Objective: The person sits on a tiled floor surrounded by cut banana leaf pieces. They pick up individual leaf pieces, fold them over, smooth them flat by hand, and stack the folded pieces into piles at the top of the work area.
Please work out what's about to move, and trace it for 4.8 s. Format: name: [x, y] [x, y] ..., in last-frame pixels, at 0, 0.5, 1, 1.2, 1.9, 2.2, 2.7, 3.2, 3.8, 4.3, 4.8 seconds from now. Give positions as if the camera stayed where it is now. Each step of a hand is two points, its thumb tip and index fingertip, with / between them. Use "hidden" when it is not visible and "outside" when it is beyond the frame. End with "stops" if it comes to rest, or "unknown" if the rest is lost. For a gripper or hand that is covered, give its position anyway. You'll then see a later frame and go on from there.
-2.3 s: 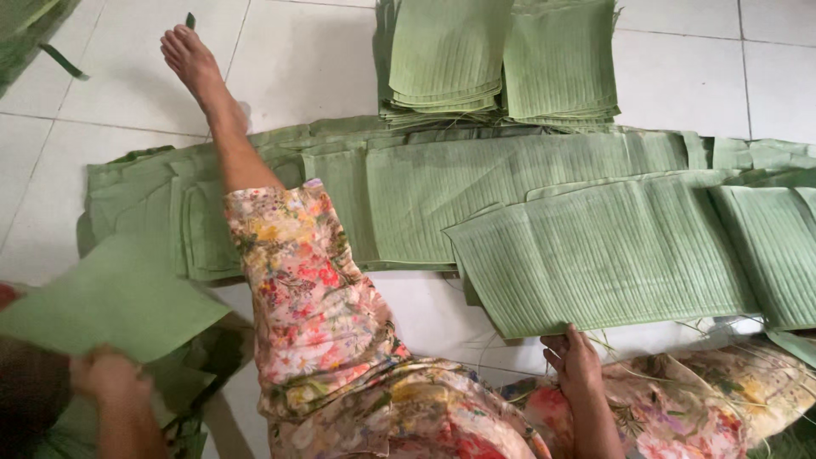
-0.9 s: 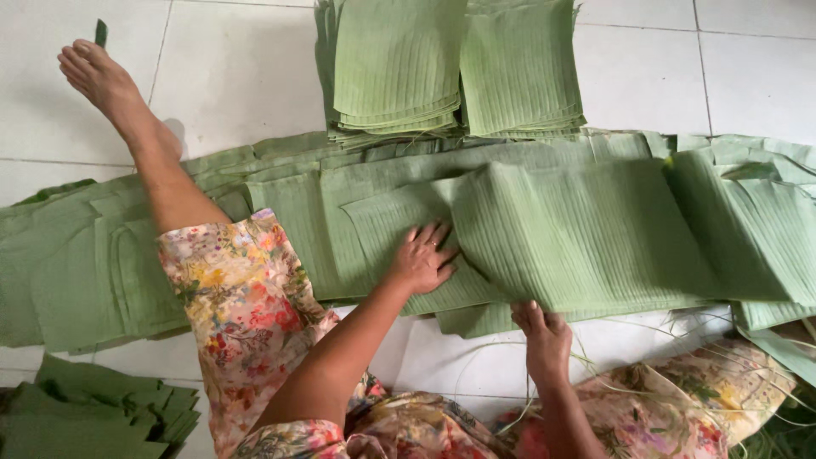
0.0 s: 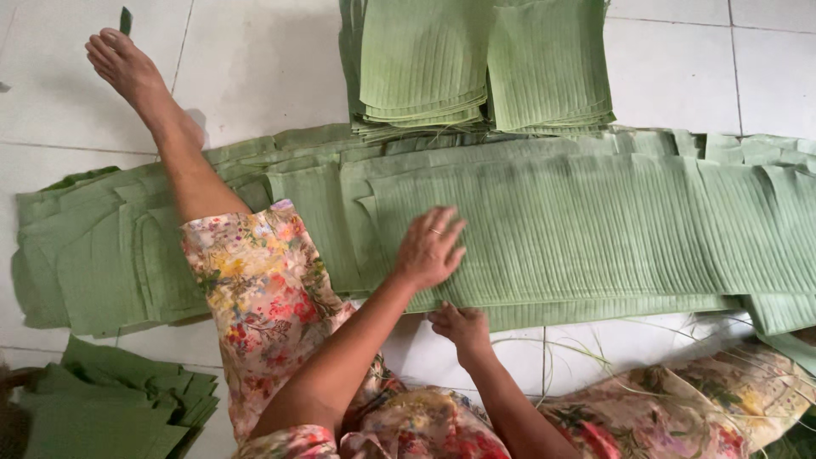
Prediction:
long banana leaf strip: [561, 229] [601, 224] [685, 269] [629, 260] [596, 220] [640, 238] [629, 264] [572, 229] [614, 263] [644, 315] [524, 242]
left hand: [452, 247]/[451, 222] [474, 266]/[483, 244] [474, 269]/[475, 239] [450, 239]/[451, 213] [472, 270]/[484, 251] [478, 272]/[479, 243] [450, 243]/[453, 222] [474, 272]/[487, 254] [477, 277]/[478, 244] [472, 274]/[475, 242] [469, 266]/[473, 241]
right hand: [448, 304]/[441, 309] [540, 294]/[534, 293] [600, 378]/[592, 376] [542, 358]/[538, 370] [539, 290]/[533, 294] [548, 319]/[540, 322] [550, 370]/[546, 381] [472, 315]/[462, 321] [560, 344]/[550, 344] [626, 386]/[612, 395] [448, 322]/[444, 329]

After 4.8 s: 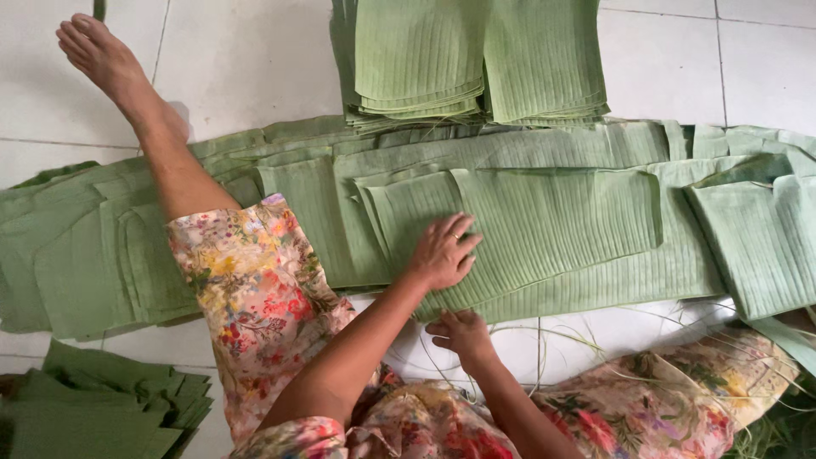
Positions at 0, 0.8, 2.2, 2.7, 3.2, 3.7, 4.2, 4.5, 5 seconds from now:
long banana leaf strip: [523, 229] [593, 293] [556, 259] [514, 266] [463, 243] [449, 240] [442, 255] [439, 258] hidden
bunch of torn banana leaf squares: [434, 238] [434, 238] [434, 238] [434, 238] [434, 238] [434, 238] [434, 238] [434, 238] [432, 270]
left hand: [468, 255]/[472, 230] [476, 263]/[479, 232] [438, 230]/[426, 203] [432, 246]/[431, 238] [469, 263]/[481, 246] [478, 270]/[486, 258] [471, 270]/[474, 248] [474, 268]/[479, 242] [386, 248]/[379, 226]
right hand: [448, 311]/[443, 318] [554, 350]/[546, 346] [537, 307]/[527, 308] [529, 327]/[520, 334] [487, 287]/[482, 293] [500, 278]/[497, 282] [512, 323]/[504, 329] [767, 425]/[767, 422] [499, 271]/[505, 269]

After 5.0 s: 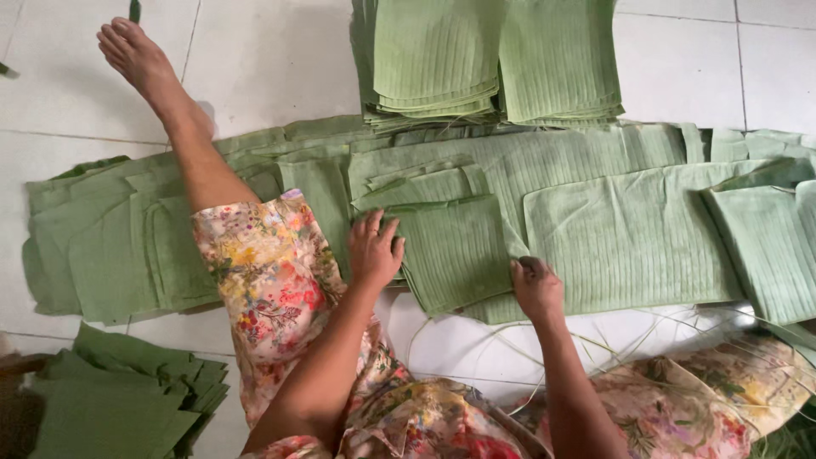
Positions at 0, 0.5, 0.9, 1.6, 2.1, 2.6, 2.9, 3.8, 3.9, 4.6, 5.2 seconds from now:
bunch of torn banana leaf squares: [449, 252] [471, 236] [583, 235] [708, 70] [558, 20] [544, 47] [543, 55] stops
narrow banana leaf offcut: hidden [416, 231] [416, 231] [416, 231] [416, 231] [416, 231] [416, 231] outside outside hidden hidden
left hand: [402, 239]/[396, 217] [396, 242]/[390, 211] [497, 281]/[487, 225] [456, 114]/[458, 62] [442, 97]/[435, 68] [413, 167]/[402, 148] [383, 249]/[368, 245] [15, 249]/outside [31, 87]/[4, 52] [338, 314]/[335, 282] [443, 290]/[445, 262]
right hand: [512, 265]/[519, 264] [533, 290]/[535, 289] [605, 324]/[602, 315] [738, 192]/[735, 206] [599, 69]/[605, 82] [577, 67]/[600, 58] [565, 159]/[573, 136] [469, 387]/[469, 327] [463, 385]/[465, 326] [475, 364]/[481, 359] outside

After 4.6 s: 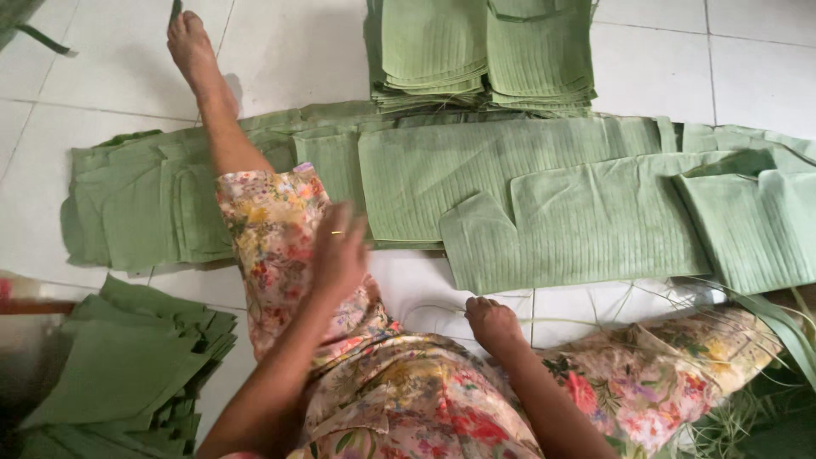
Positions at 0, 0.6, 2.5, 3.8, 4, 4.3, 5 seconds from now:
long folded banana leaf strip: [637, 219] [637, 219] [607, 209] [555, 181] [556, 184] [556, 184] [589, 187]
ragged banana leaf end piece: [481, 242] [481, 242] [153, 240] [102, 328] stops
left hand: [355, 247]/[355, 218] [447, 250]/[449, 226] [109, 277]/[105, 260] [457, 216]/[462, 187] [457, 216]/[463, 188] [457, 216]/[463, 189] [471, 241]/[484, 226]
right hand: [473, 316]/[479, 313] [783, 389]/[807, 379] [512, 281]/[507, 288] [400, 289]/[395, 300] [407, 318]/[411, 320] [536, 374]/[544, 367] [593, 236]/[586, 245]

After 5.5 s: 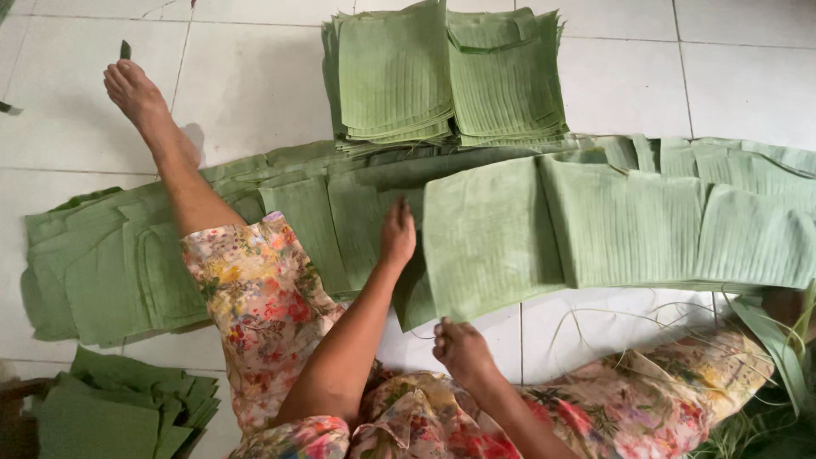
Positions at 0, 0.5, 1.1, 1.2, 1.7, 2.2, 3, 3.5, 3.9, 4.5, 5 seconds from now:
long folded banana leaf strip: [555, 232] [507, 228] [508, 227] [507, 229] [654, 211] [519, 232] [494, 229] [528, 217] [564, 244] [485, 218] [489, 218]
left hand: [413, 210]/[407, 193] [439, 257]/[444, 231] [459, 288]/[472, 274] [460, 288]/[472, 276] [460, 286]/[475, 252] [395, 222]/[388, 212] [441, 265]/[450, 242] [455, 269]/[465, 254] [453, 259]/[453, 225] [431, 253]/[433, 226] [452, 275]/[461, 260]
right hand: [450, 321]/[446, 328] [426, 358]/[422, 354] [497, 290]/[495, 296] [492, 285]/[492, 296] [754, 281]/[740, 266] [419, 328]/[412, 345] [549, 363]/[545, 352] [520, 283]/[516, 297] [538, 333]/[527, 337] [457, 372]/[451, 371] [509, 283]/[504, 283]

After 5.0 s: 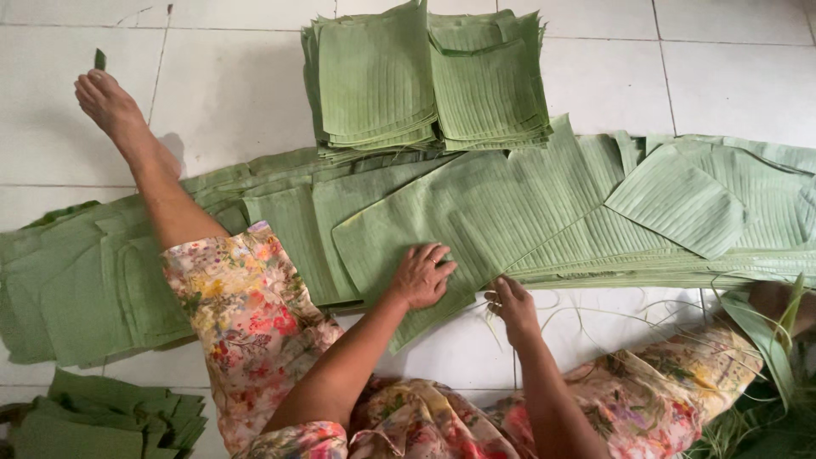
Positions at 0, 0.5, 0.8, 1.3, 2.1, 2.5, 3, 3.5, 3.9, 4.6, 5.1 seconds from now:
long folded banana leaf strip: [478, 219] [551, 235] [493, 261] [431, 237] [470, 216] [474, 285] [430, 265] [439, 272] [439, 272] hidden hidden
pale square banana leaf piece: [676, 201] [676, 201] [676, 201] [676, 201] [676, 201] [676, 201] [676, 201] [562, 275] [584, 278] [410, 272] [414, 274]
left hand: [442, 278]/[451, 263] [443, 283]/[440, 236] [404, 204]/[379, 179] [434, 264]/[436, 234] [443, 272]/[448, 251] [434, 237]/[428, 203] [447, 261]/[451, 235] [434, 287]/[417, 244] [446, 278]/[433, 239] [430, 269]/[434, 240] [430, 272]/[436, 246]
right hand: [500, 285]/[495, 284] [551, 324]/[548, 325] [454, 347]/[449, 367] [482, 368]/[474, 367] [497, 270]/[493, 278] [504, 347]/[495, 357] [515, 359]/[510, 363] [504, 306]/[494, 310] [550, 330]/[537, 335] [419, 362]/[419, 368] [510, 345]/[506, 346]

